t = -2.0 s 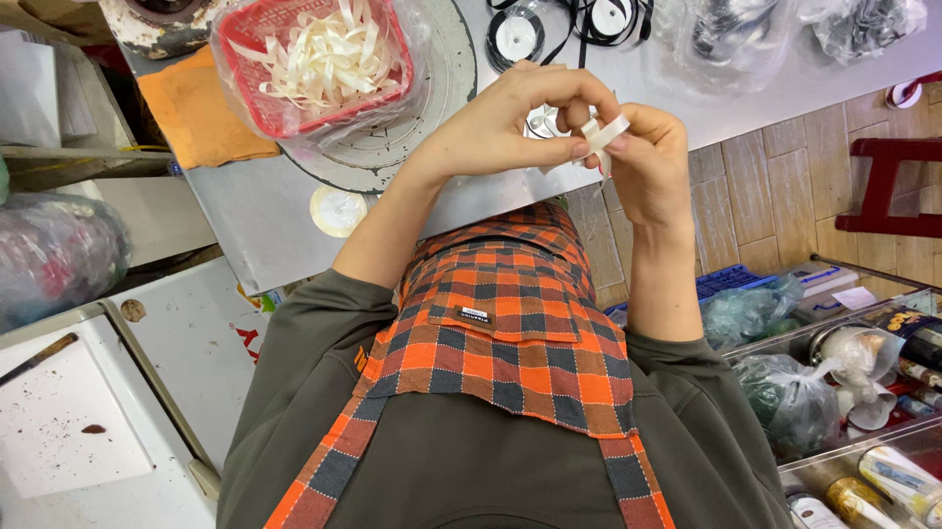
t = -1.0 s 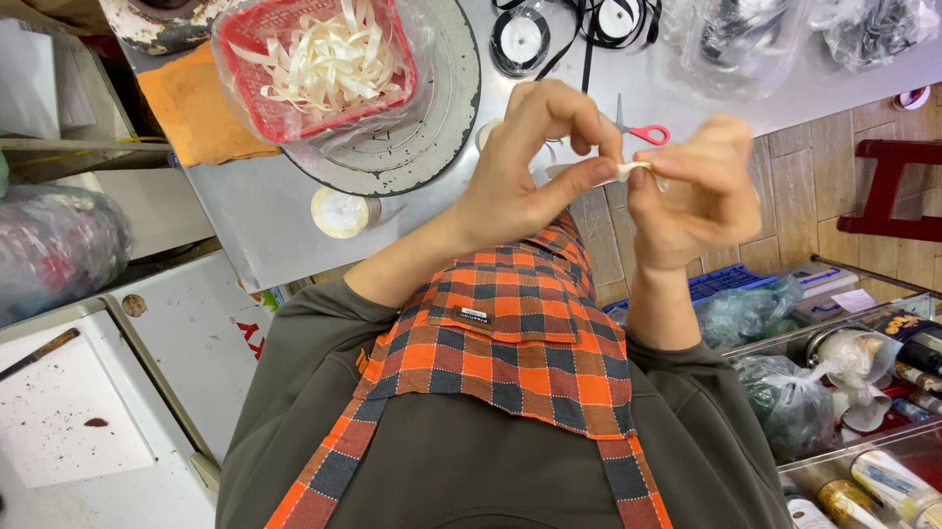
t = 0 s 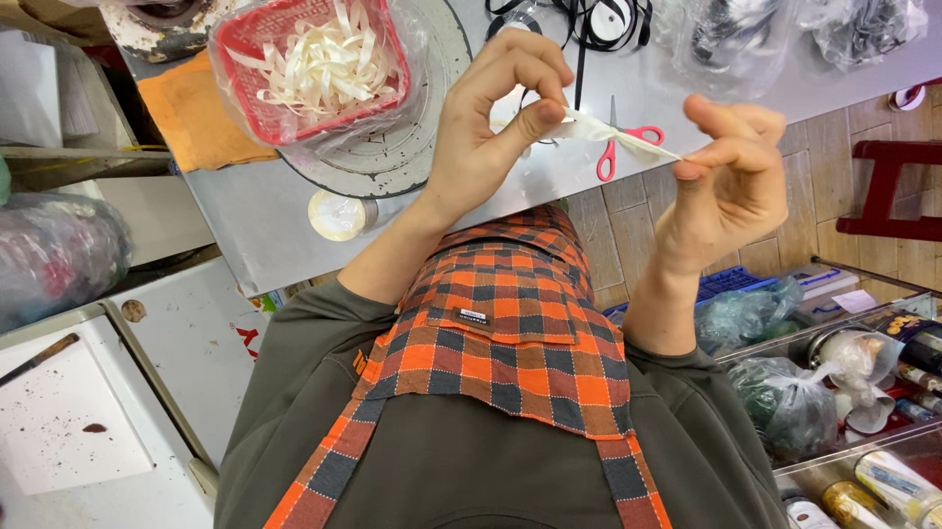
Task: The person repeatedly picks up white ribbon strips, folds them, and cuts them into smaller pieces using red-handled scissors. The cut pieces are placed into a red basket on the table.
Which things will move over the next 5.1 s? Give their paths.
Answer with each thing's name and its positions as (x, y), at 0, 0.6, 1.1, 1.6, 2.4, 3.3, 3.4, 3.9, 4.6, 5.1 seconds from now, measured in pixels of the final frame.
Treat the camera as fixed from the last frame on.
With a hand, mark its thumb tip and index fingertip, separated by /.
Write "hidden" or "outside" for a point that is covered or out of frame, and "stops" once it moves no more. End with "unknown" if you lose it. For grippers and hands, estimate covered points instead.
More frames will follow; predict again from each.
white satin ribbon strip: (615, 134) (602, 145) (613, 131) (617, 127) (602, 128) (592, 140) (592, 141) (590, 125) (586, 142) (608, 137)
left hand: (565, 110)/(556, 106) (595, 177)/(586, 85) (582, 161)/(576, 89) (588, 152)/(588, 82) (583, 104)/(596, 85) (583, 124)/(597, 104) (588, 127)/(598, 104) (566, 116)/(567, 98) (566, 129)/(555, 111) (587, 162)/(578, 85)
right hand: (669, 160)/(692, 147) (677, 132)/(700, 131) (607, 137)/(621, 123) (602, 130)/(612, 127) (612, 149)/(639, 112) (609, 129)/(616, 125) (613, 133)/(616, 128) (622, 124)/(632, 99) (614, 122)/(626, 110) (644, 121)/(659, 118)

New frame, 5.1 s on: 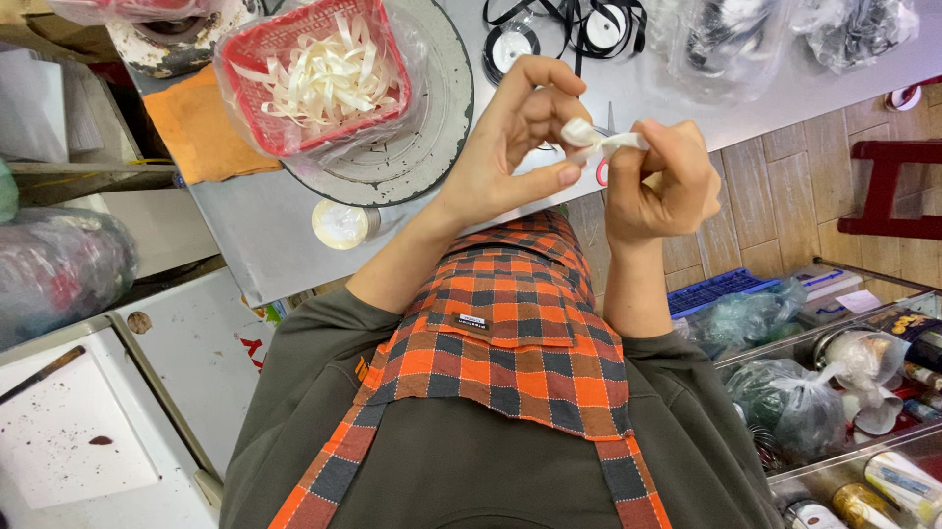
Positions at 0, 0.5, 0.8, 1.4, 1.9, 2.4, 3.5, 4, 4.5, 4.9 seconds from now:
white satin ribbon strip: (601, 140) (593, 144) (586, 139) (590, 150) (593, 153) (602, 179) (658, 138) (610, 111) (604, 132) (596, 136)
left hand: (580, 165)/(568, 90) (568, 159)/(566, 100) (564, 151)/(566, 94) (562, 163)/(569, 118) (476, 140)/(479, 104) (597, 176)/(596, 174) (572, 154)/(568, 158) (585, 131)/(601, 106) (577, 150)/(605, 126) (572, 148)/(600, 123)
right hand: (636, 124)/(650, 121) (633, 113)/(645, 123) (599, 121)/(620, 114) (608, 129)/(646, 101) (710, 163)/(765, 123) (621, 179)/(642, 133) (758, 132)/(729, 145) (621, 142)/(626, 124) (618, 130)/(608, 124) (594, 134)/(584, 129)

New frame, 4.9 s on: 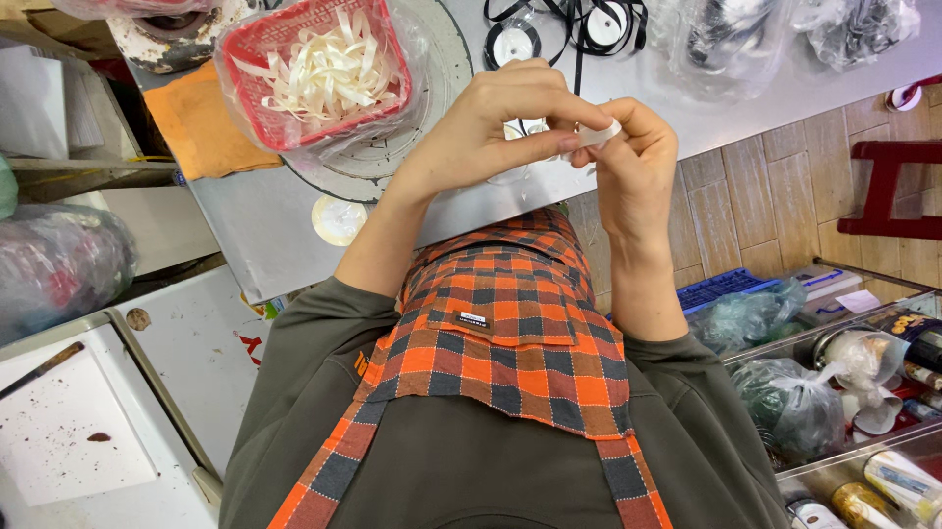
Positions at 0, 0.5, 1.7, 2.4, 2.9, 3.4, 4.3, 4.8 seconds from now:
white satin ribbon strip: (599, 134) (592, 138) (598, 126) (614, 141) (595, 113) (608, 134) (607, 130) (593, 130)
left hand: (575, 146)/(604, 121) (573, 163)/(598, 132) (562, 123)/(561, 111) (595, 166)/(582, 81) (577, 131)/(550, 64) (576, 140)/(561, 110) (569, 130)/(597, 93) (570, 120)/(575, 103)
right hand: (597, 132)/(587, 127) (587, 147)/(582, 134) (626, 137)/(646, 129) (693, 120)/(712, 105) (585, 149)/(595, 124) (592, 143)/(608, 127) (602, 139)/(612, 128) (619, 138)/(605, 106)

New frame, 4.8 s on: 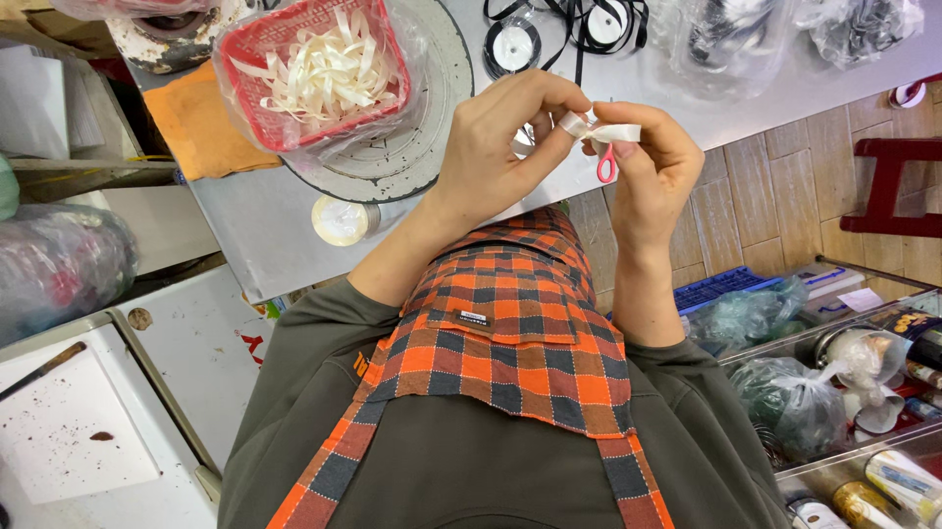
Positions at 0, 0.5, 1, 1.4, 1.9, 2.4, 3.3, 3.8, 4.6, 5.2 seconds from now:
white satin ribbon strip: (595, 131) (592, 134) (595, 143) (601, 132) (626, 139) (598, 126) (594, 119) (589, 123) (556, 132) (538, 101)
left hand: (572, 120)/(577, 103) (574, 121)/(586, 99) (576, 122)/(575, 109) (571, 121)/(554, 107) (575, 159)/(564, 102) (579, 130)/(597, 97) (578, 108)/(556, 112) (572, 113)/(544, 104) (545, 104)/(531, 77) (526, 130)/(510, 63)
right hand: (621, 139)/(607, 106) (608, 115)/(611, 92) (609, 112)/(603, 95) (629, 117)/(643, 156) (648, 109)/(690, 130) (613, 111)/(614, 109) (624, 108)/(655, 130) (613, 118)/(654, 142) (559, 139)/(569, 112) (551, 112)/(555, 108)

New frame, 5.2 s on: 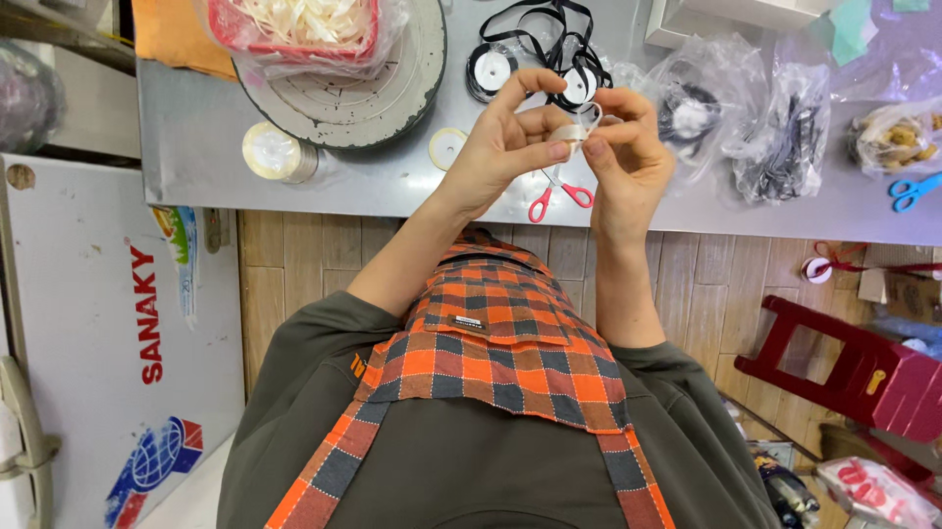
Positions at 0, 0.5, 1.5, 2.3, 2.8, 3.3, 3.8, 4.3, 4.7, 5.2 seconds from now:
white satin ribbon strip: (577, 129) (586, 121) (543, 114) (531, 122) (488, 117) hidden hidden hidden hidden hidden
red-handled scissors: (556, 184) (556, 184) (563, 198) (538, 189) (532, 176) (570, 144) (545, 141) stops
white satin ribbon strip: hidden hidden hidden hidden (487, 168) (487, 168) (476, 130) (557, 105) (546, 136) (598, 104)
left hand: (563, 152)/(562, 88) (563, 169)/(562, 120) (541, 151)/(555, 114) (525, 176)/(544, 131) (488, 137)/(489, 89) (411, 87)/(381, 65) (480, 125)/(468, 87) (528, 112)/(532, 124) (537, 119)/(515, 128) (538, 113)/(533, 118)
right hand: (585, 142)/(588, 140) (598, 119)/(602, 112) (565, 221)/(585, 199) (554, 235)/(539, 203) (548, 219)/(545, 189) (583, 182)/(599, 152) (531, 169)/(535, 142) (564, 101)/(568, 114) (548, 124)/(550, 114) (663, 101)/(648, 109)

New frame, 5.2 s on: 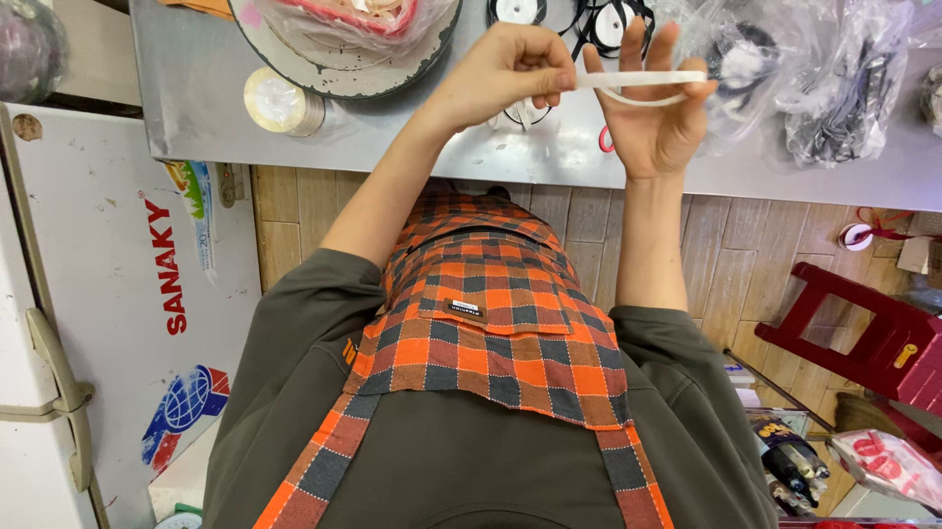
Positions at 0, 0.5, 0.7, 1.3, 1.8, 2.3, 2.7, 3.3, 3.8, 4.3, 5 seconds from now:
white satin ribbon strip: (640, 79) (613, 73) (620, 78) (609, 94) (599, 107) (598, 99) (593, 113) (603, 91) (586, 90) (580, 90) (595, 105)
left hand: (572, 80)/(564, 85) (593, 81)/(616, 67) (597, 90)/(611, 64) (605, 103)/(615, 79) (582, 117)/(605, 94) (589, 100)/(586, 53) (590, 88)/(575, 55) (566, 72)/(565, 68) (601, 113)/(582, 33) (588, 113)/(561, 40) (591, 133)/(578, 54)
right hand: (712, 87)/(695, 94) (629, 100)/(627, 82) (643, 101)/(645, 78) (611, 87)/(591, 68) (603, 119)/(590, 104) (617, 89)/(610, 86) (596, 123)/(609, 107) (634, 103)/(651, 107) (637, 108)/(658, 108) (610, 115)/(642, 119) (626, 101)/(657, 80)

